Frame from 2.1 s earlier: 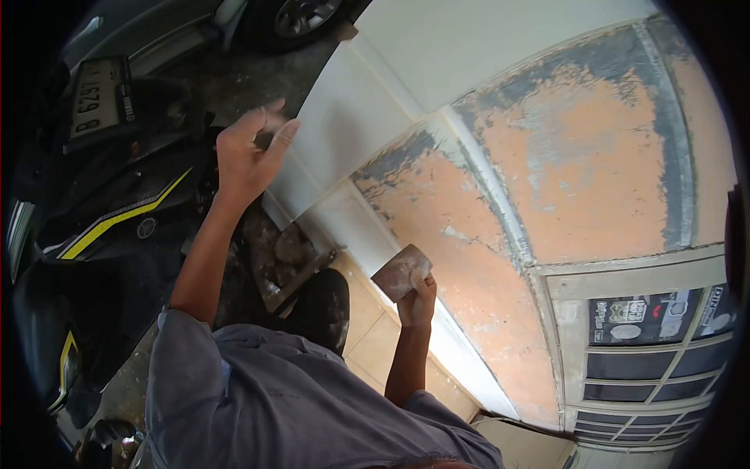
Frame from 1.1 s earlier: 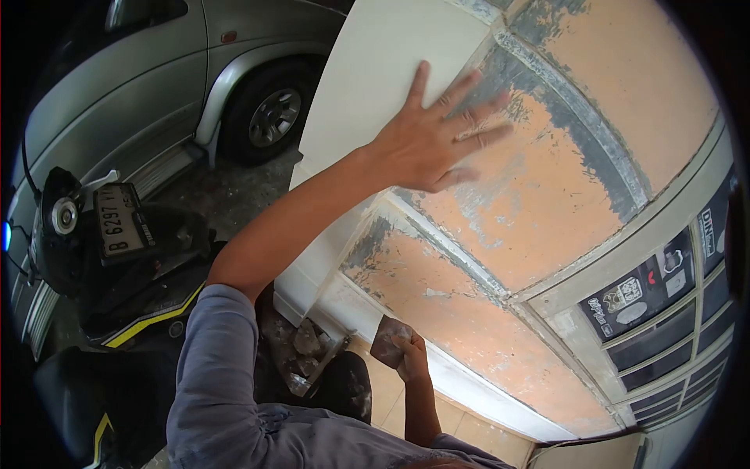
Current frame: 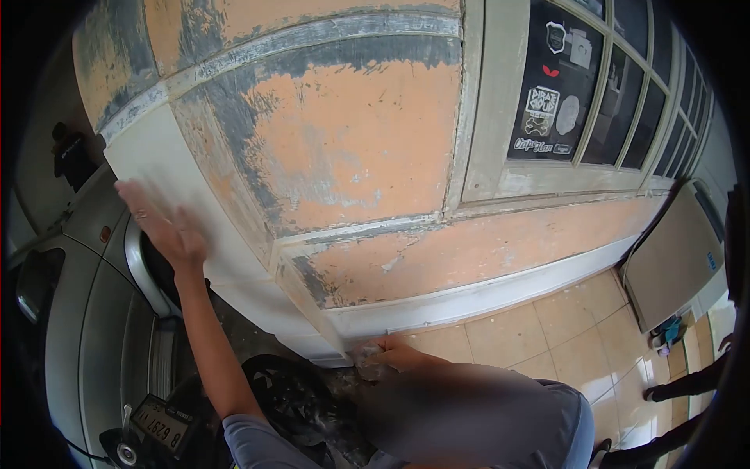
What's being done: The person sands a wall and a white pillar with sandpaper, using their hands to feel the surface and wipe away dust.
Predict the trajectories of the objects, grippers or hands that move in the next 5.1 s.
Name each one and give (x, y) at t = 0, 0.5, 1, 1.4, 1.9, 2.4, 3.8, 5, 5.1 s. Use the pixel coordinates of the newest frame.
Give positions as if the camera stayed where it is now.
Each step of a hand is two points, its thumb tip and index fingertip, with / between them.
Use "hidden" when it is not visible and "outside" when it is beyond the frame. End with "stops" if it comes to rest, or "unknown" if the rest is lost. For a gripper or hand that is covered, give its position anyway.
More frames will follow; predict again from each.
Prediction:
folded sandpaper sheet with pale printed backing: (370, 361) (386, 363) (383, 366) (381, 356) (366, 356) (161, 213) (202, 227) (218, 246) (241, 270)
reddish-brown sandpaper piece: (370, 361) (386, 363) (383, 366) (381, 356) (367, 356) (388, 335) hidden hidden hidden
left hand: (184, 200)/(140, 176) (149, 171)/(112, 157) (146, 172)/(114, 157) (348, 313)/(340, 292) (361, 349)/(362, 343) (175, 242)/(161, 225) (215, 228)/(208, 206) (231, 256)/(220, 237) (255, 280)/(243, 261)
right hand: (368, 362)/(356, 351) (388, 363)/(375, 351) (381, 367)/(368, 356) (383, 342)/(368, 339) (375, 345)/(366, 340) (397, 330)/(389, 330) (359, 87)/(376, 44) (355, 91)/(373, 41) (348, 92)/(369, 42)

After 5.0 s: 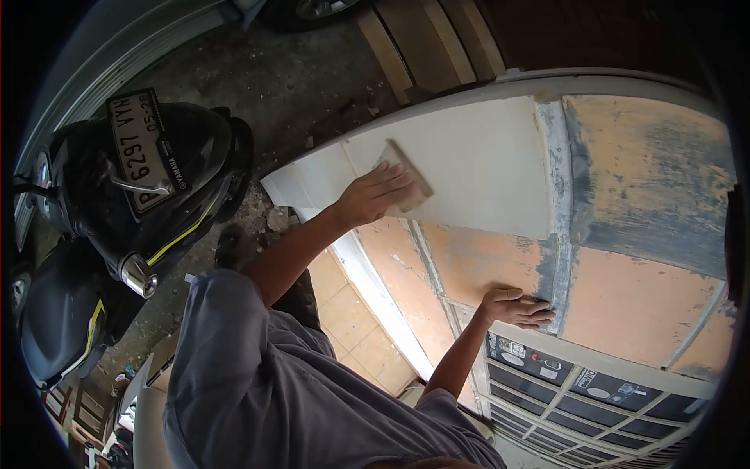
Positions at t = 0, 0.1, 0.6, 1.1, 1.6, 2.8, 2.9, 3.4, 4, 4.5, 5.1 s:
folded sandpaper sheet with pale printed backing: (402, 177) (378, 187) (356, 135) (490, 132) (464, 199) (501, 156) (496, 145) (443, 127) (392, 149) (381, 156) (400, 164)
left hand: (396, 195)/(414, 186) (373, 204)/(389, 193) (378, 153)/(374, 128) (476, 161)/(505, 149) (447, 213)/(470, 211) (476, 183)/(509, 171) (468, 176)/(500, 164) (432, 154)/(453, 137) (385, 171)/(404, 160) (380, 168)/(397, 167) (391, 180)/(412, 172)

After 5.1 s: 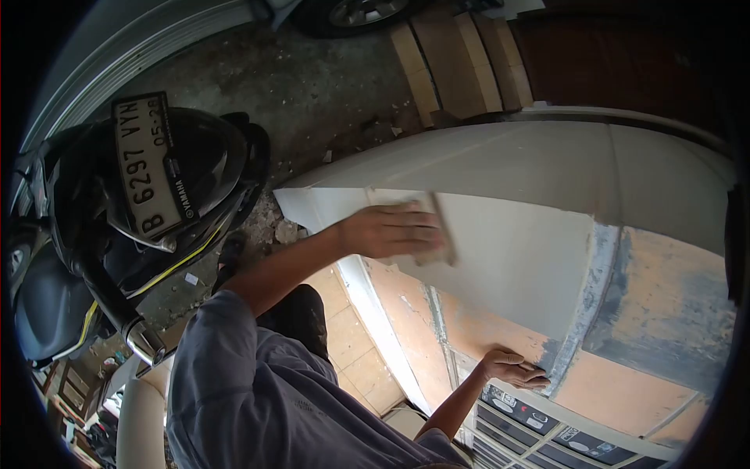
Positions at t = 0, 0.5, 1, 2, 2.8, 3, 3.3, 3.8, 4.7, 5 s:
folded sandpaper sheet with pale printed backing: (429, 230) (402, 241) (408, 255) (427, 240) (548, 288) (422, 227) (560, 267) (578, 249) (449, 268) (452, 259)
left hand: (417, 245)/(440, 242) (394, 252)/(411, 252) (400, 266)/(418, 269) (417, 251)/(436, 255) (518, 298)/(539, 311) (409, 237)/(420, 241) (526, 275)/(549, 288) (550, 269)/(573, 275) (442, 276)/(453, 280) (440, 270)/(457, 273)

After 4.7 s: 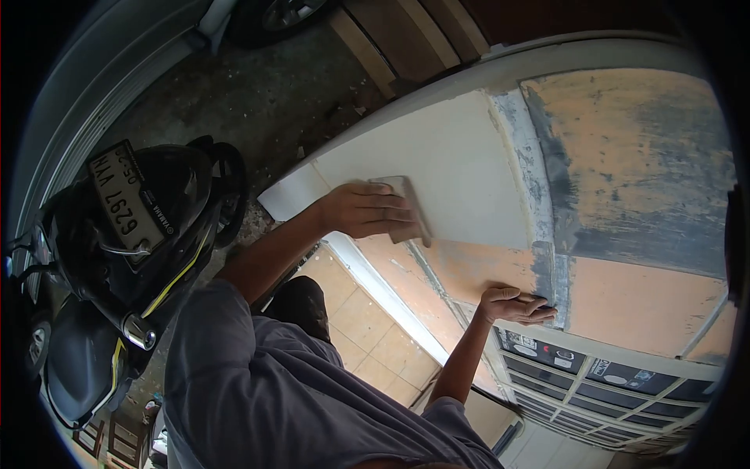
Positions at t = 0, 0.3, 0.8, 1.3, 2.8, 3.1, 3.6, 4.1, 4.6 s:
folded sandpaper sheet with pale printed backing: (400, 210) (398, 200) (488, 151) (445, 193) (404, 305) (418, 275) (347, 202) (615, 209) (569, 231)
reddish-brown sandpaper piece: hidden hidden hidden hidden (399, 317) (383, 312) (369, 320) (388, 296) (488, 234)
left hand: (396, 220)/(408, 221) (390, 214)/(407, 212) (466, 176)/(493, 176) (437, 209)/(458, 210) (405, 301)/(413, 291) (417, 285)/(433, 260) (361, 221)/(364, 188) (570, 243)/(628, 187) (558, 243)/(618, 204)
right hand: (520, 289)/(550, 301) (520, 289)/(550, 300) (520, 289)/(550, 301) (520, 289)/(551, 300) (429, 316)/(430, 289) (396, 313)/(396, 300) (383, 322)/(382, 310) (398, 298)/(404, 281) (465, 244)/(492, 232)

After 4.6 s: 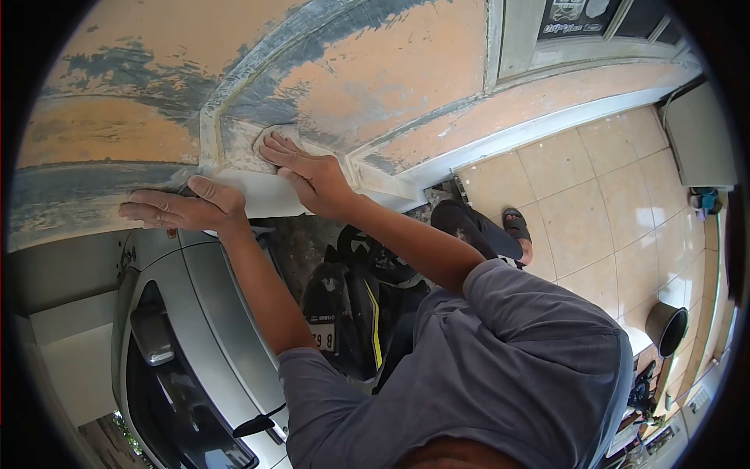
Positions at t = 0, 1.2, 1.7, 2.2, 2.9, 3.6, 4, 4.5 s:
folded sandpaper sheet with pale printed backing: (173, 191) hidden hidden hidden hidden (184, 192) (185, 188) (175, 207)
reddish-brown sandpaper piece: (277, 145) (288, 149) (340, 169) (269, 144) (318, 160) (319, 162) (303, 154) (338, 165)
right hand: (286, 170)/(268, 149) (296, 177)/(277, 162) (339, 186)/(325, 172) (284, 167)/(264, 151) (323, 180)/(305, 167) (321, 188)/(300, 177) (316, 175)/(297, 165) (342, 185)/(324, 167)

